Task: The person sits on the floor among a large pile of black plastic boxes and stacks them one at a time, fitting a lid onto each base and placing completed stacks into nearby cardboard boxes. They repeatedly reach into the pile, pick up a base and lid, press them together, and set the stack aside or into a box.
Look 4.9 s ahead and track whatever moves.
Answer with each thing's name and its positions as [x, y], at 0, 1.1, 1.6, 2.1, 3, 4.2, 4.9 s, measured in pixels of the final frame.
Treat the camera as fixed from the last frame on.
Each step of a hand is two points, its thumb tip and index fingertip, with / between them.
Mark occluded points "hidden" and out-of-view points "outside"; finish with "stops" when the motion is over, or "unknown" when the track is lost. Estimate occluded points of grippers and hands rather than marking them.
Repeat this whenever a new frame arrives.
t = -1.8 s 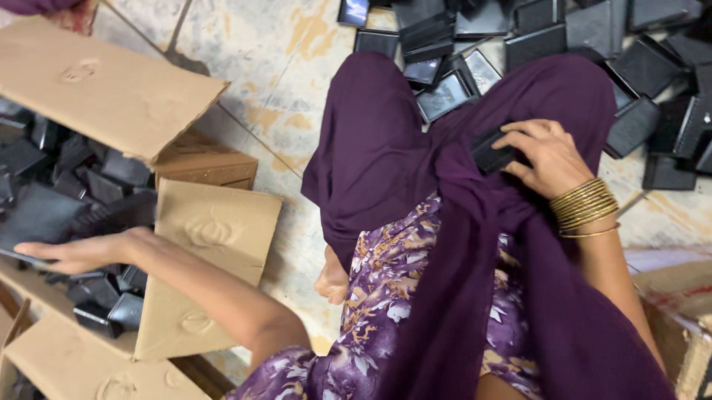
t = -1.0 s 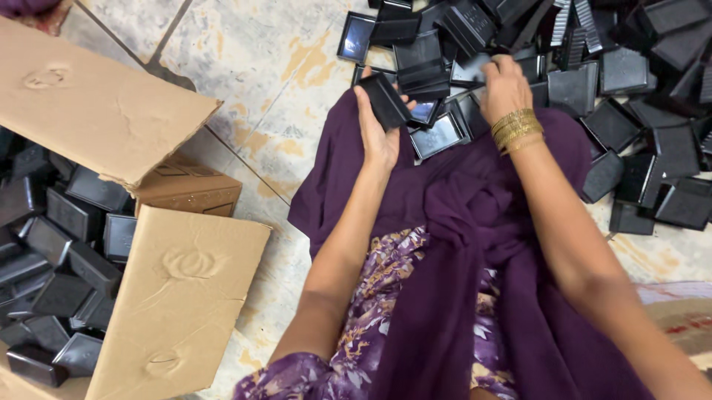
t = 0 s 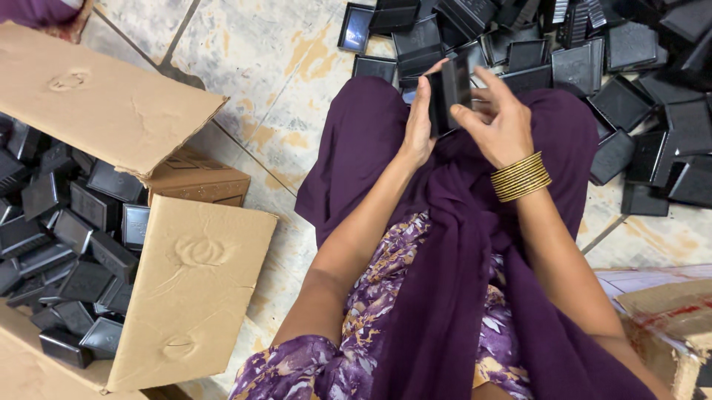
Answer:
black plastic box base: [438, 104] [444, 106] [440, 133] [139, 193] hidden hidden hidden
black plastic box base: hidden hidden hidden hidden [458, 53] [408, 88] [425, 122]
black plastic lid: hidden hidden hidden hidden hidden [509, 90] [442, 111]
left hand: [419, 78]/[447, 62] [407, 83]/[436, 72] [413, 77]/[425, 102] [152, 224]/[146, 205] [458, 74]/[452, 67] [387, 84]/[398, 64] [413, 110]/[427, 81]
right hand: [454, 111]/[477, 67] [444, 131]/[466, 97] [442, 147]/[451, 126] [502, 123]/[506, 110] [502, 116]/[508, 110] [504, 110]/[525, 91] [434, 143]/[463, 92]

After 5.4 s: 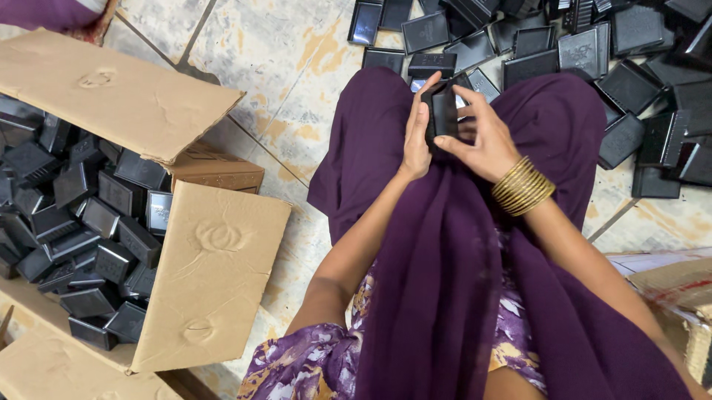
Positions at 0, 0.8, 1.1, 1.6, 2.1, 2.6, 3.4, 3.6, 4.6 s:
left hand: [418, 103]/[435, 75] [421, 102]/[437, 76] [421, 103]/[439, 77] [421, 104]/[442, 79] [417, 95]/[418, 102] [434, 100]/[420, 102] [258, 128]/[258, 117] [409, 63]/[413, 35] [429, 73]/[443, 45]
right hand: [438, 142]/[460, 86] [434, 143]/[464, 85] [433, 145]/[464, 87] [432, 148]/[461, 90] [442, 152]/[458, 95] [452, 137]/[469, 133] outside outside [453, 112]/[481, 57]

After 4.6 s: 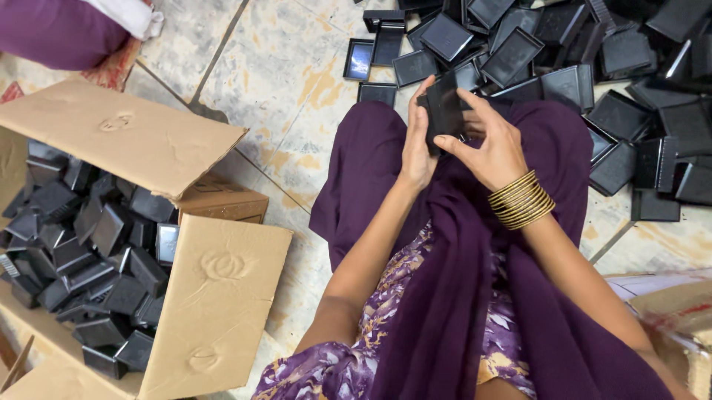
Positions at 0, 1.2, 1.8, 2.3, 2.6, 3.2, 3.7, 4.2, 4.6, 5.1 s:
black plastic box: [444, 110] [413, 157] hidden hidden hidden hidden hidden hidden hidden hidden
black plastic box base: [415, 68] [415, 68] [415, 68] [382, 110] [382, 103] [398, 107] [401, 106] [402, 107] [410, 122] [412, 132]
black plastic lid: hidden hidden hidden [408, 69] [414, 72] [410, 99] hidden hidden hidden hidden
left hand: [417, 106]/[430, 79] [382, 144]/[377, 141] [338, 133]/[350, 117] [356, 105]/[372, 82] [358, 102]/[371, 80] [381, 92]/[393, 70] [383, 94]/[395, 72] [384, 96]/[396, 73] [369, 97]/[390, 102] [373, 101]/[388, 114]
right hand: [441, 142]/[464, 90] [433, 171]/[437, 148] [490, 76]/[498, 71] [413, 65]/[408, 55] [427, 79]/[416, 61] [409, 126]/[415, 79] [412, 127]/[417, 84] [410, 131]/[412, 87] [421, 138]/[420, 111] [419, 148]/[423, 129]

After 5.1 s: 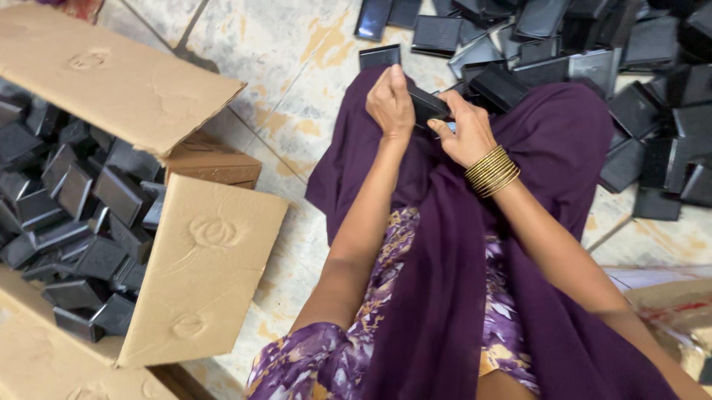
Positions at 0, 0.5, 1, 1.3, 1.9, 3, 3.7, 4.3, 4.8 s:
black plastic box base: [427, 104] [220, 150] hidden hidden hidden hidden hidden hidden hidden
black plastic box base: [435, 34] [435, 34] [435, 34] [447, 35] [465, 79] [466, 95] [474, 96] [457, 126] [80, 207]
black plastic lid: hidden hidden hidden [552, 128] [522, 69] [486, 84] hidden hidden hidden
left hand: [388, 65]/[400, 82] [185, 175]/[200, 134] [395, 51]/[393, 24] [448, 50]/outside [463, 93]/[452, 38] [473, 106]/[466, 50] [459, 105]/[458, 58] [447, 108]/[437, 113] [139, 182]/[160, 147]
right hand: [431, 123]/[438, 103] [470, 75]/[488, 43] [549, 27]/[564, 14] [559, 137]/[583, 104] [509, 109]/[542, 53] [478, 122]/[506, 67] [469, 142]/[493, 78] [466, 139]/[473, 118] [456, 130]/[450, 124]

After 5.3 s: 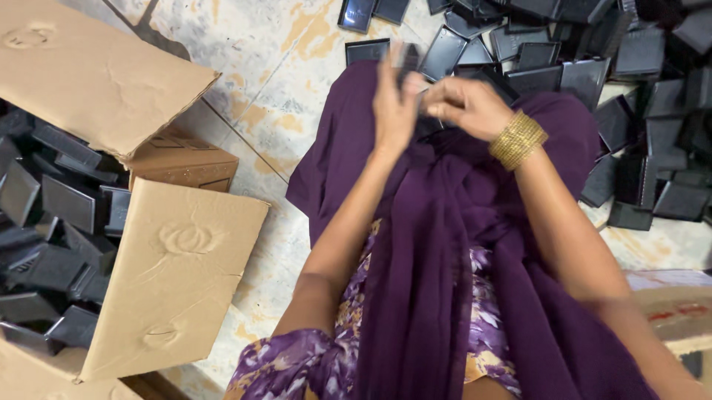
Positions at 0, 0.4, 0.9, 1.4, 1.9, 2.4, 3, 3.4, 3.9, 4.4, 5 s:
black plastic box base: [408, 69] [377, 76] [414, 83] [442, 95] [450, 97] [428, 124] [83, 198] hidden hidden hidden hidden
black plastic lid: hidden hidden [542, 120] [459, 93] hidden hidden hidden hidden hidden hidden hidden
black plastic box base: hidden hidden [459, 68] [459, 68] [459, 68] [459, 68] [459, 68] [459, 68] [467, 66] [430, 103] [447, 104]
black plastic lid: hidden hidden [491, 54] [491, 54] [491, 54] [491, 54] [491, 54] [490, 54] [555, 126] [559, 115] [468, 105]
left hand: [416, 76]/[382, 45] [347, 69]/[370, 46] [391, 66]/[408, 46] [435, 86]/[442, 60] [434, 90]/[444, 63] [400, 80]/[402, 99] [72, 252]/[64, 188] [354, 96]/[350, 69] [456, 69]/[470, 49] [427, 74]/[447, 75] [428, 79]/[459, 71]
right hand: [436, 105]/[433, 93] [450, 47]/[447, 41] [539, 155]/[561, 123] [448, 122]/[473, 73] [444, 126]/[470, 84] [431, 141]/[444, 121] [478, 136]/[484, 113] [482, 79]/[488, 53] [580, 105]/[588, 88] [522, 127]/[574, 111] [448, 132]/[481, 75]

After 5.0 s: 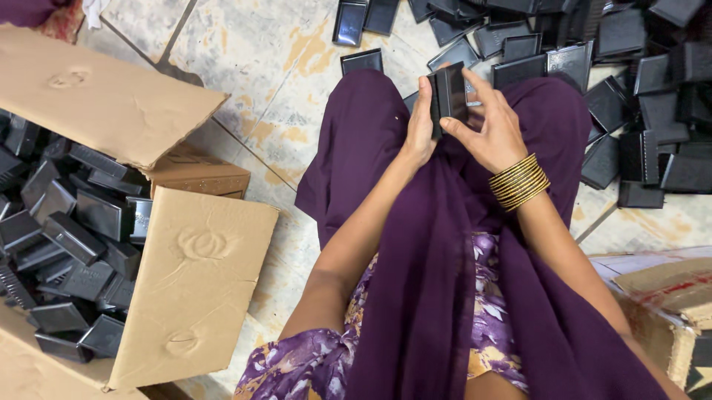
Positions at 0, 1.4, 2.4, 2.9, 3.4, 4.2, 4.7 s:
black plastic box base: [441, 102] [448, 119] hidden hidden hidden hidden hidden
glossy black plastic tray: [350, 22] [350, 22] [350, 22] [404, 30] outside [430, 84] [453, 100]
black plastic lid: hidden hidden hidden hidden outside [537, 114] [468, 92]
left hand: [420, 81]/[450, 71] [416, 80]/[421, 95] [359, 32]/[306, 11] [399, 26]/[389, 38] [421, 17]/outside [412, 82]/[412, 48] [452, 110]/[447, 68]
right hand: [443, 126]/[468, 69] [452, 133]/[461, 113] [502, 105]/[501, 103] [499, 71]/[503, 75] outside [536, 142]/[557, 107] [459, 119]/[482, 76]

